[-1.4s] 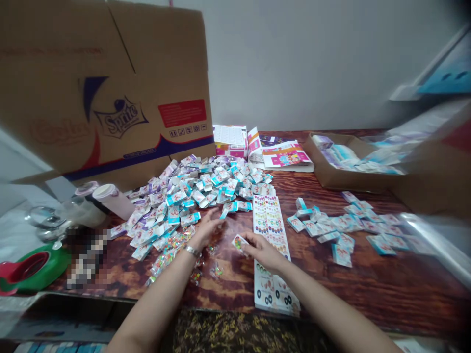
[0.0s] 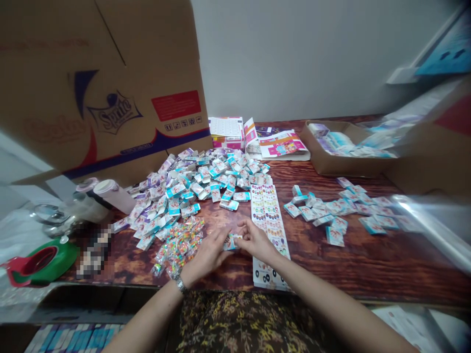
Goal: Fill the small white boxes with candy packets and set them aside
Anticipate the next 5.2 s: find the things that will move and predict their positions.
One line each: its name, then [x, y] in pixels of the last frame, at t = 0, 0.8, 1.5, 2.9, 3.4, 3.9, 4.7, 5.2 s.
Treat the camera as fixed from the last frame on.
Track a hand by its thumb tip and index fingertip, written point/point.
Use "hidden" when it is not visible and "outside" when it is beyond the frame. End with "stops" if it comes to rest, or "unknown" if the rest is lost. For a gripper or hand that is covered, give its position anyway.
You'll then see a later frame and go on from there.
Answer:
small white and blue box: [230, 242] [233, 243] [233, 235] [311, 198] hidden hidden hidden hidden
colorful sticker strip: hidden hidden [276, 232] [276, 232] [281, 237] [251, 234] [238, 238] [230, 241]
left hand: [230, 250]/[234, 229] [228, 249]/[234, 231] [231, 246]/[235, 234] [246, 250]/[246, 230] [255, 250]/[253, 227] [246, 237]/[248, 237] [238, 235]/[241, 229] [236, 241]/[235, 230]
right hand: [236, 240]/[238, 227] [238, 242]/[235, 237] [244, 240]/[239, 238] [300, 210]/[297, 199] [273, 222]/[272, 225] [263, 227]/[251, 223] [246, 233]/[241, 227] [239, 236]/[232, 228]

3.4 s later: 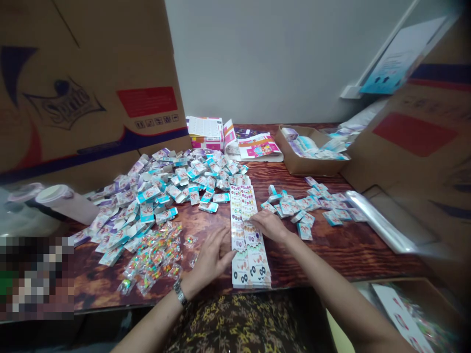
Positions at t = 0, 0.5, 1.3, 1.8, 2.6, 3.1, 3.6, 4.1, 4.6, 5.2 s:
colorful sticker strip: [255, 238] [223, 240] [209, 247] [202, 250] [199, 248] [188, 251] [184, 247] [184, 255] [196, 243] [214, 224]
clear packet of colorful candy: hidden hidden hidden hidden hidden [190, 263] [190, 263] [187, 261] [200, 247] [218, 228]
left hand: [234, 252]/[231, 228] [225, 240]/[227, 239] [216, 239]/[219, 232] [214, 245]/[213, 234] [215, 248]/[216, 241] [205, 243]/[204, 235] [190, 257]/[191, 250] [202, 274]/[204, 261] [198, 227]/[202, 222] [214, 212]/[214, 212]
right hand: [251, 222]/[250, 225] [240, 229]/[228, 226] [224, 235]/[219, 230] [217, 239]/[210, 232] [217, 237]/[210, 230] [215, 253]/[203, 249] [202, 242]/[200, 244] [203, 255]/[204, 255] [203, 254]/[202, 254] [224, 225]/[226, 231]

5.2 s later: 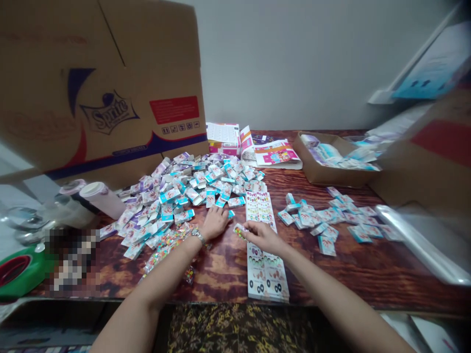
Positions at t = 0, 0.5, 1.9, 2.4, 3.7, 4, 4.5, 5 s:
small white and blue box: [228, 214] [223, 240] [229, 251] [231, 250] stops
left hand: [230, 217]/[230, 217] [220, 227]/[227, 232] [222, 257]/[232, 242] [224, 257]/[232, 244] [228, 253]/[234, 238] [225, 255]/[232, 239] [225, 256]/[224, 234] [227, 254]/[226, 231]
right hand: [242, 231]/[244, 237] [237, 234]/[239, 237] [232, 249]/[235, 242] [233, 247]/[233, 239] [235, 244]/[230, 237] [230, 243]/[229, 237] [232, 245]/[227, 242] [236, 249]/[229, 239]

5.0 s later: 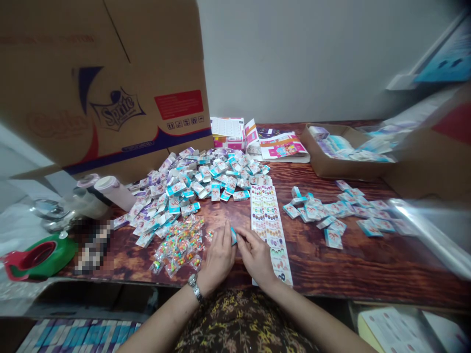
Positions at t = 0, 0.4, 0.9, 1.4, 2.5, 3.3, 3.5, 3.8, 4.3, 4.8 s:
small white and blue box: [233, 236] [238, 236] [310, 199] hidden hidden hidden hidden hidden hidden hidden
colorful sticker strip: hidden [275, 230] [275, 230] [278, 236] [241, 233] [211, 233] [202, 227] [201, 230] [214, 223] [229, 214]
clear packet of colorful candy: [210, 235] [210, 235] [210, 235] [210, 235] [210, 235] [210, 235] [206, 233] [206, 235] [217, 229] [229, 221]
left hand: [231, 244]/[230, 222] [233, 242]/[234, 221] [244, 249]/[244, 229] [251, 251]/[250, 228] [243, 241]/[243, 230] [207, 251]/[212, 244] [213, 252]/[213, 241] [217, 253]/[216, 243] [213, 233]/[218, 220] [223, 197]/[223, 193]
right hand: [239, 238]/[233, 229] [240, 243]/[236, 228] [301, 207]/[298, 196] [271, 224]/[266, 223] [244, 235]/[243, 228] [223, 238]/[225, 241] [215, 229]/[214, 232] [214, 237]/[213, 237] [217, 231]/[213, 232] [233, 222]/[230, 225]

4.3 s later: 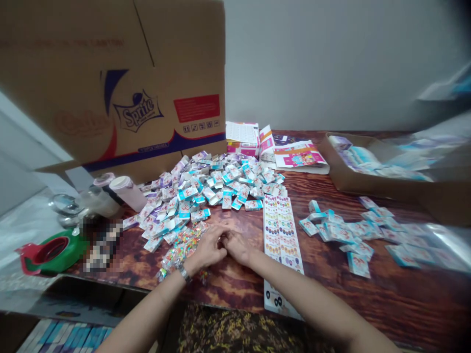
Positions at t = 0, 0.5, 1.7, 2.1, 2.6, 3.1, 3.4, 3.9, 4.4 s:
small white and blue box: [227, 201] [223, 196] [236, 246] [240, 251] [244, 253] [244, 254] [245, 252] [243, 253] [248, 248]
colorful sticker strip: [230, 239] [251, 232] [263, 255] [265, 265] hidden hidden hidden hidden hidden
clear packet of colorful candy: [228, 241] [242, 234] hidden hidden hidden hidden hidden hidden hidden
left hand: [225, 245]/[230, 231] [235, 206]/[235, 201] [232, 231]/[235, 240] [241, 258]/[244, 241] [236, 260]/[246, 244] [237, 259]/[246, 246] [236, 259]/[247, 241] [237, 261]/[245, 243] [241, 261]/[251, 248]
right hand: [227, 243]/[222, 243] [247, 236]/[243, 238] [250, 252]/[249, 241] [249, 255]/[248, 240] [249, 252]/[252, 242] [248, 252]/[248, 245] [248, 250]/[248, 243] [249, 251]/[246, 247] [246, 247]/[246, 240]

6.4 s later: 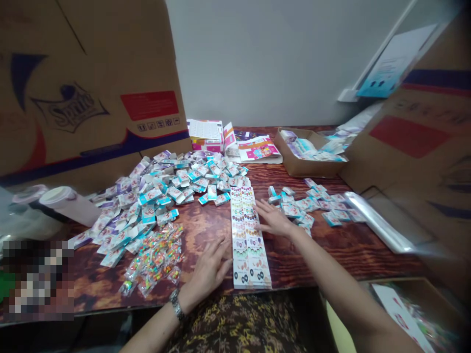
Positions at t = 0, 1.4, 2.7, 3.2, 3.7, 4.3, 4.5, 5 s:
colorful sticker strip: [241, 235] [228, 234] [198, 262] [202, 248] [205, 233] [198, 234] [202, 234] [215, 234]
clear packet of colorful candy: hidden hidden hidden hidden [197, 237] [196, 239] [201, 239] [218, 240]
left hand: [229, 260]/[232, 241] [224, 240]/[228, 238] [200, 261]/[197, 261] [184, 244]/[183, 231] [200, 254]/[199, 239] [195, 242]/[198, 237] [200, 213]/[201, 209] [203, 213]/[202, 202]
right hand: [258, 223]/[254, 204] [238, 224]/[228, 221] [205, 260]/[201, 262] [204, 248]/[206, 252] [208, 229]/[209, 231] [202, 239]/[200, 239] [205, 240]/[203, 241] [215, 237]/[215, 240]

